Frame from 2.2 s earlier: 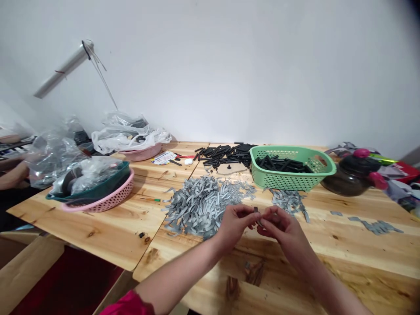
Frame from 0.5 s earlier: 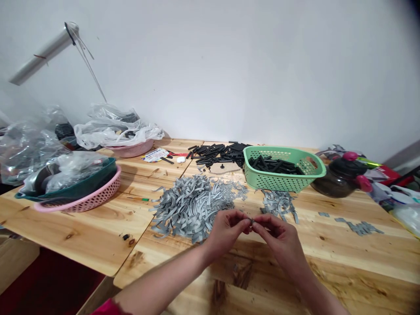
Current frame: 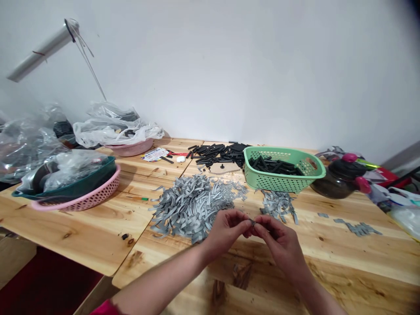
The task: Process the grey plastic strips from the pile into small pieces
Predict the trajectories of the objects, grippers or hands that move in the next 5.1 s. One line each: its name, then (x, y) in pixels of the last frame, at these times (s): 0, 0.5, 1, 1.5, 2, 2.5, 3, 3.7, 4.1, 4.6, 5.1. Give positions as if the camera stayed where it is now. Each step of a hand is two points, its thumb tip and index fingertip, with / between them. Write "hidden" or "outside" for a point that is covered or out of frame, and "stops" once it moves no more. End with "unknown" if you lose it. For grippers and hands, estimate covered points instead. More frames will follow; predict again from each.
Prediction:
small grey plastic strip: (253, 223) (250, 225) (251, 222) (254, 222) (251, 222) (254, 224) (252, 227) (253, 230) (251, 232) (253, 227) (295, 214)
left hand: (255, 223)/(252, 228) (252, 223)/(251, 231) (255, 222)/(250, 229) (252, 231)/(256, 228) (252, 225)/(251, 227) (255, 233)/(256, 234) (251, 227)/(253, 227) (254, 232)/(249, 231) (254, 231)/(245, 230) (257, 227)/(250, 231) (252, 224)/(253, 225)
right hand: (255, 225)/(251, 225) (252, 229)/(250, 228) (253, 227)/(250, 224) (256, 228)/(254, 224) (253, 229)/(251, 223) (256, 230)/(254, 227) (257, 232)/(253, 228) (253, 236)/(249, 228) (257, 237)/(254, 234) (255, 230)/(252, 229) (298, 217)/(298, 209)

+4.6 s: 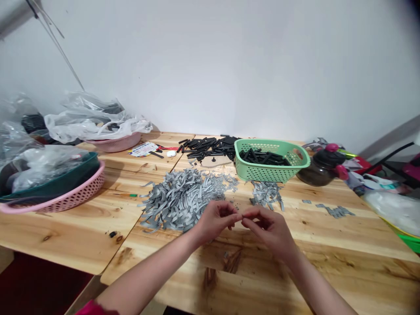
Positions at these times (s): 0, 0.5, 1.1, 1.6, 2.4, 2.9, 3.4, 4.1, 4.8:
small grey plastic strip: (241, 216) (282, 202) hidden hidden hidden hidden hidden hidden hidden
small grey plastic strip: hidden hidden (241, 223) (241, 215) (244, 213) (245, 218) (307, 204) hidden hidden
left hand: (245, 217)/(239, 220) (241, 214)/(242, 215) (243, 211)/(239, 213) (244, 212)/(241, 217) (246, 220)/(241, 218) (247, 216)/(243, 222) (241, 209)/(240, 217) (244, 212)/(241, 213) (244, 216)/(241, 213)
right hand: (244, 219)/(241, 218) (285, 204)/(285, 198) (244, 221)/(239, 219) (242, 218)/(244, 219) (246, 218)/(244, 219) (245, 220)/(247, 226) (298, 200)/(302, 206) (249, 219)/(242, 216) (246, 218)/(245, 214)

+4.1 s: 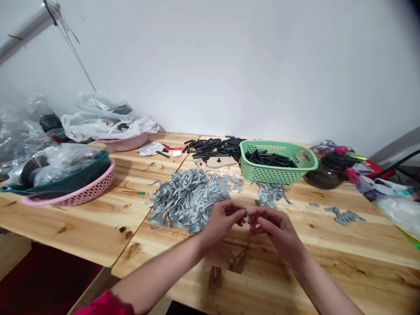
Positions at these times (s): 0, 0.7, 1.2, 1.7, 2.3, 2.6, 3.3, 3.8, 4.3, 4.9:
left hand: (250, 212)/(248, 213) (251, 216)/(247, 213) (250, 216)/(251, 214) (249, 217)/(246, 214) (252, 217)/(245, 210) (254, 221)/(246, 210) (253, 223)/(254, 224) (250, 218)/(250, 221) (245, 227)/(246, 226) (246, 221)/(242, 216)

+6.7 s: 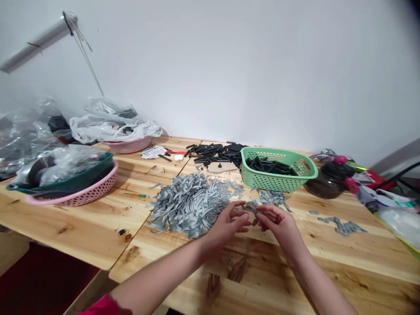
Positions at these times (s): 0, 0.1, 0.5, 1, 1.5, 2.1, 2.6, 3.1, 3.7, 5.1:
small grey plastic strip: hidden hidden (247, 215) (247, 218) (252, 223) (248, 225) (247, 220) (248, 223) stops
left hand: (250, 216)/(247, 205) (247, 212)/(249, 207) (252, 226)/(253, 218) (249, 218)/(250, 215) (251, 220)/(249, 220) (247, 217)/(241, 214) (247, 218)/(246, 216) (250, 220)/(242, 215) (251, 224)/(251, 222) (247, 225)/(251, 226)
right hand: (256, 214)/(256, 210) (249, 219)/(247, 217) (250, 216)/(252, 218) (250, 221)/(250, 220) (251, 228)/(249, 221) (251, 227)/(247, 223) (249, 225)/(252, 229) (249, 223)/(249, 224) (252, 225)/(251, 222) (252, 228)/(251, 224)

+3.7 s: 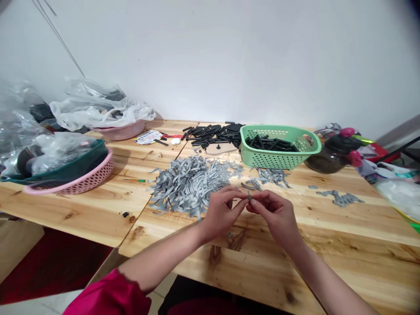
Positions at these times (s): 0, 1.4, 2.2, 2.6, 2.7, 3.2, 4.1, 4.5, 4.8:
small grey plastic strip: (249, 199) (248, 201) (249, 208) (253, 195) (251, 196) (250, 200) (248, 198) (252, 196) (252, 198)
left hand: (250, 201)/(249, 199) (245, 202)/(249, 202) (219, 164)/(218, 171) (246, 190)/(247, 197) (250, 194)/(249, 198) (250, 197)/(251, 199) (251, 198)/(246, 203) (247, 197)/(244, 196) (251, 201)/(254, 198)

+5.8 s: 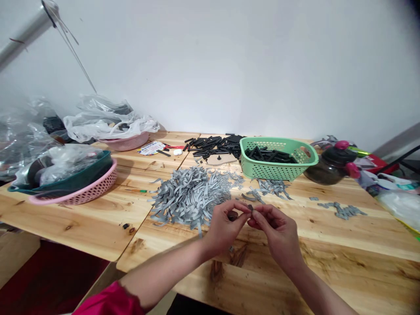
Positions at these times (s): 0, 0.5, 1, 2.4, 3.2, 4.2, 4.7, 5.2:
small grey plastic strip: (251, 208) (253, 208) (252, 212) (250, 213) (252, 215) (252, 216) (252, 214) (244, 201)
left hand: (253, 214)/(251, 215) (252, 213)/(251, 214) (252, 211)/(250, 208) (250, 211)/(250, 212) (254, 218)/(249, 218) (252, 217)/(252, 213) (252, 218)/(255, 215) (246, 207)/(243, 205)
right hand: (253, 213)/(252, 210) (253, 215)/(253, 212) (253, 215)/(251, 212) (250, 217)/(251, 215) (253, 217)/(252, 214) (254, 215)/(253, 212) (254, 218)/(255, 212) (245, 209)/(249, 206)

